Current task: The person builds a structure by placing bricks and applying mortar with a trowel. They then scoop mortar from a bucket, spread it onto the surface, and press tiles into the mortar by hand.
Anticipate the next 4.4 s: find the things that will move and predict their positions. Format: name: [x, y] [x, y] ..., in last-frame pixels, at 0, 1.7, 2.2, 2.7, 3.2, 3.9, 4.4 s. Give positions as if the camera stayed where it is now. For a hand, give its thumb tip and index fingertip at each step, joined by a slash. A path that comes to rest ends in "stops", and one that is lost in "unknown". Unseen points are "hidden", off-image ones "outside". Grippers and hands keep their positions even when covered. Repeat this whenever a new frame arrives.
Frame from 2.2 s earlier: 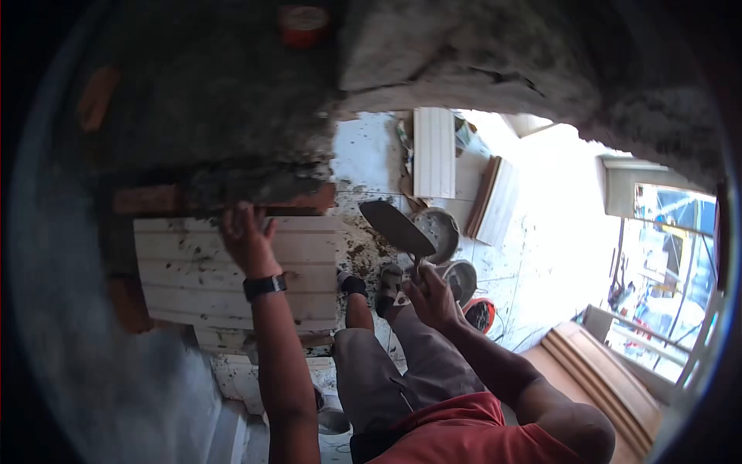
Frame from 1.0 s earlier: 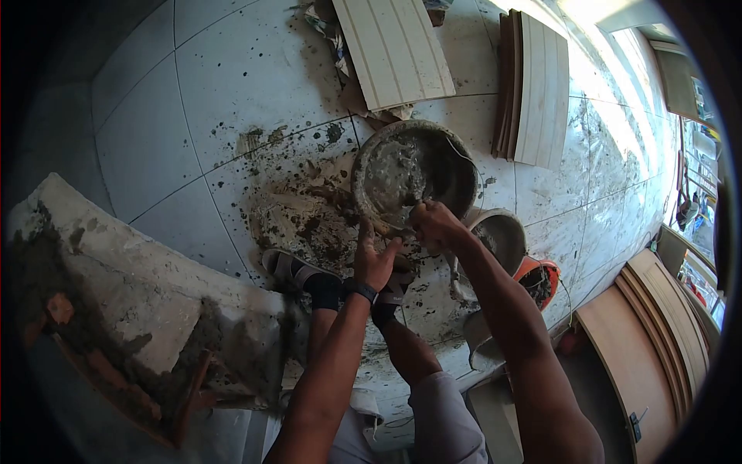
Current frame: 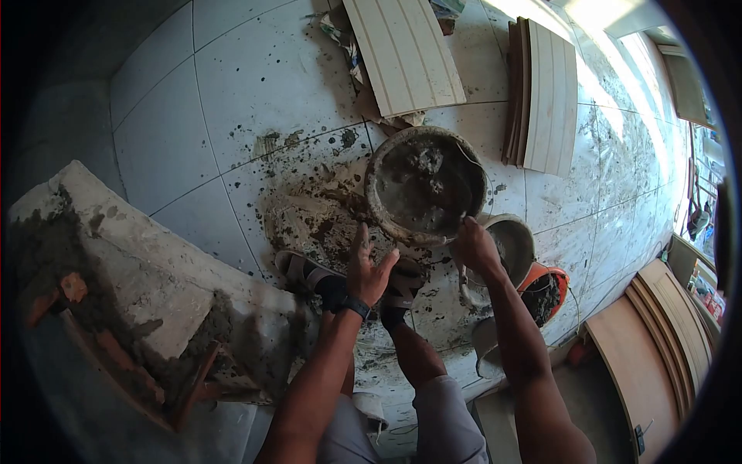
steel mortar trowel with wooden handle: [450, 203] [466, 226] hidden hidden hidden hidden hidden
left hand: [395, 252]/[361, 224] [333, 310]/[328, 270] unknown
right hand: [457, 239]/[457, 232] [498, 310]/[496, 296] unknown

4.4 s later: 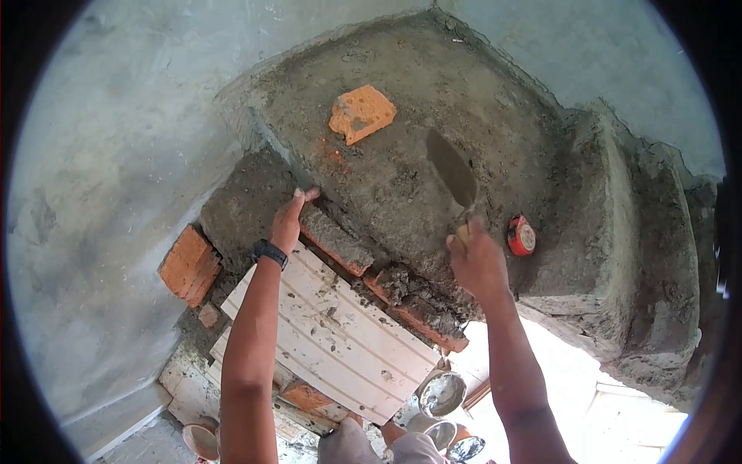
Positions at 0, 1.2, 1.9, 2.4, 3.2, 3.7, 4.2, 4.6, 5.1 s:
steel mortar trowel with wooden handle: [456, 180] [373, 243] [472, 419] [444, 409] [438, 399] [440, 398] [478, 402] [490, 368] [379, 245]
left hand: [299, 192]/[316, 194] [322, 227]/[310, 196] [457, 419]/[464, 405] [418, 407]/[412, 390] [424, 414]/[426, 398] [440, 414]/[437, 401] [466, 423]/[465, 402] [405, 374]/[393, 343] [314, 212]/[297, 188]
right hand: [453, 241]/[466, 230] [400, 295]/[402, 280] [463, 440]/[467, 435] [438, 424]/[437, 425] [437, 415]/[437, 412] [439, 419]/[440, 415] [473, 439]/[475, 428] [493, 423]/[488, 401] [401, 299]/[409, 268]

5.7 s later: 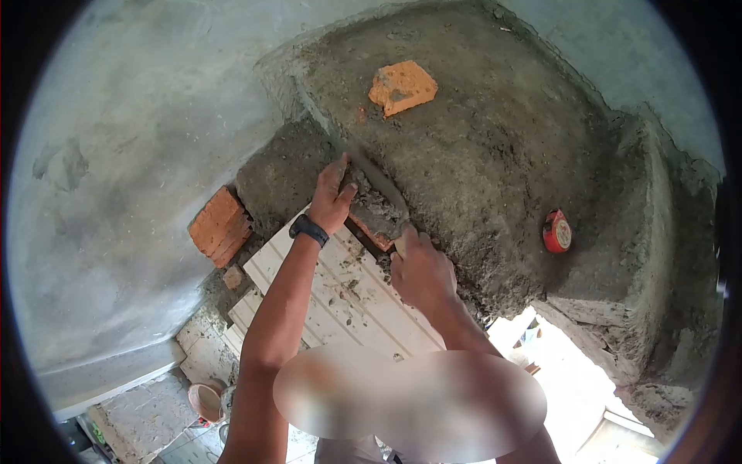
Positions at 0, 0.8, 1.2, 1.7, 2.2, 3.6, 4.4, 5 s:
steel mortar trowel with wooden handle: [385, 193] [398, 205] [394, 212] [459, 339] [467, 415] [450, 394] [489, 419] [426, 235]
left hand: [358, 189]/[344, 155] [327, 164]/[338, 155] [344, 173]/[344, 157] [394, 229]/[388, 192] [439, 415]/[440, 401] [431, 404]/[430, 384] [457, 413]/[452, 386] [377, 225]/[347, 190]
right hand: [396, 260]/[408, 231] [406, 275]/[417, 249] [410, 278]/[423, 254] [441, 387]/[455, 381] [458, 434]/[461, 430] [443, 412]/[445, 408] [481, 449]/[480, 444] [439, 296]/[447, 267]

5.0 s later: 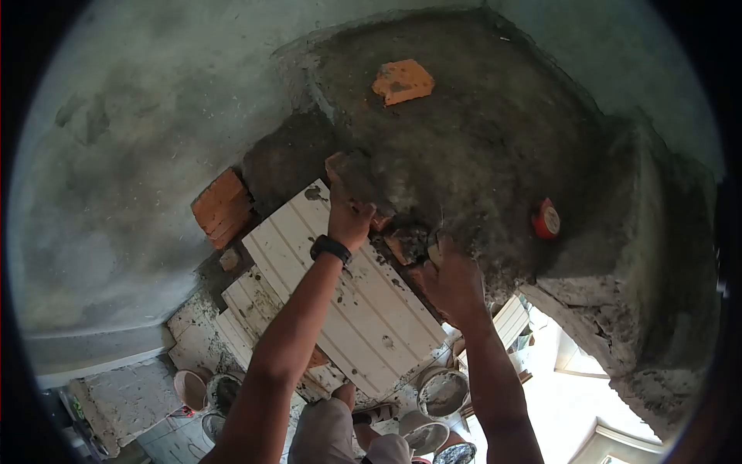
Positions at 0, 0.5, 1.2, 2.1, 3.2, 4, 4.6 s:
steel mortar trowel with wooden handle: [417, 209] [387, 172] [366, 161] [418, 195] [449, 235] [460, 269] [437, 239]
left hand: [373, 204]/[346, 170] [369, 206]/[336, 174] [380, 217]/[347, 189] [414, 263]/[375, 231] [430, 299]/[408, 254] [445, 304]/[413, 267] [388, 255]/[366, 232]
right hand: [429, 268]/[437, 241] [395, 232]/[408, 204] [420, 192]/[416, 175] [479, 248]/[471, 219] [503, 293]/[493, 262] [510, 312]/[504, 284] [488, 293]/[473, 262]

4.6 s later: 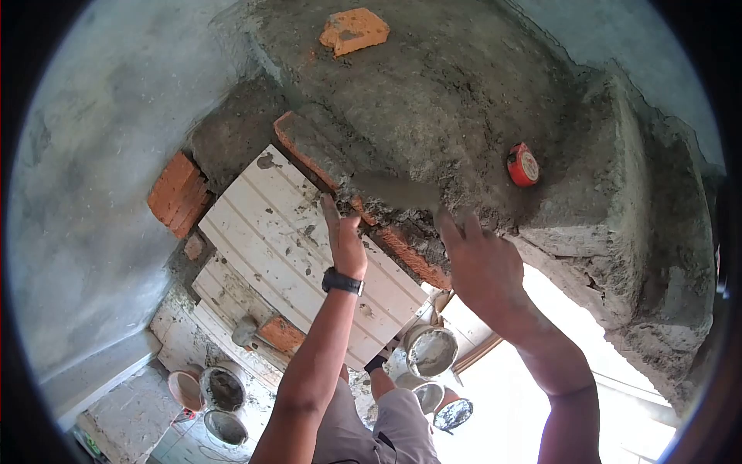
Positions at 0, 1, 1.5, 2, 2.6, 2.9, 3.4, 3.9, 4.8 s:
steel mortar trowel with wooden handle: [406, 194] [381, 239] [369, 258] [356, 232] [374, 226] [393, 217] [350, 225] [333, 213] [393, 279]
left hand: [353, 217]/[327, 195] [332, 214]/[326, 189] [322, 217]/[330, 193] [318, 216]/[329, 193] [286, 205]/[289, 169] [304, 194]/[305, 173] [308, 198]/[313, 182] [301, 204]/[316, 183] [321, 226]/[317, 193]
right hand: [469, 249]/[449, 215] [388, 294]/[401, 268] [384, 313]/[395, 290] [372, 282]/[382, 260] [392, 280]/[405, 255] [404, 284]/[415, 264] [366, 280]/[374, 258] [348, 260]/[358, 238] [398, 335]/[409, 315]

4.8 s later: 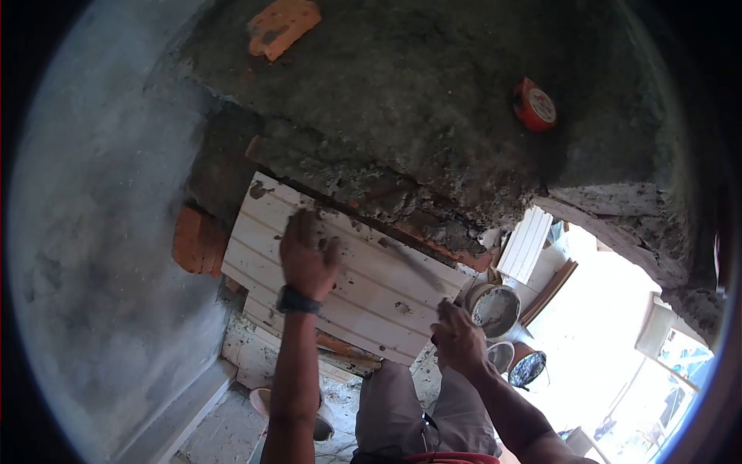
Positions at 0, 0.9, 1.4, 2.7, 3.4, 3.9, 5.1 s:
steel mortar trowel with wooden handle: [420, 273] [384, 194] [368, 274] [495, 330] [515, 334] [398, 250] [290, 212]
left hand: [328, 240]/[311, 210] [285, 206]/[248, 187] [296, 220]/[286, 191] [461, 381]/[463, 367] [490, 378]/[490, 358] [359, 312]/[328, 285] [349, 300]/[307, 263]
right hand: [435, 332]/[444, 307] [397, 277]/[414, 247] [390, 331]/[401, 305] [493, 340]/[493, 345] [512, 362]/[513, 360] [423, 318]/[424, 300] [313, 259]/[316, 230]

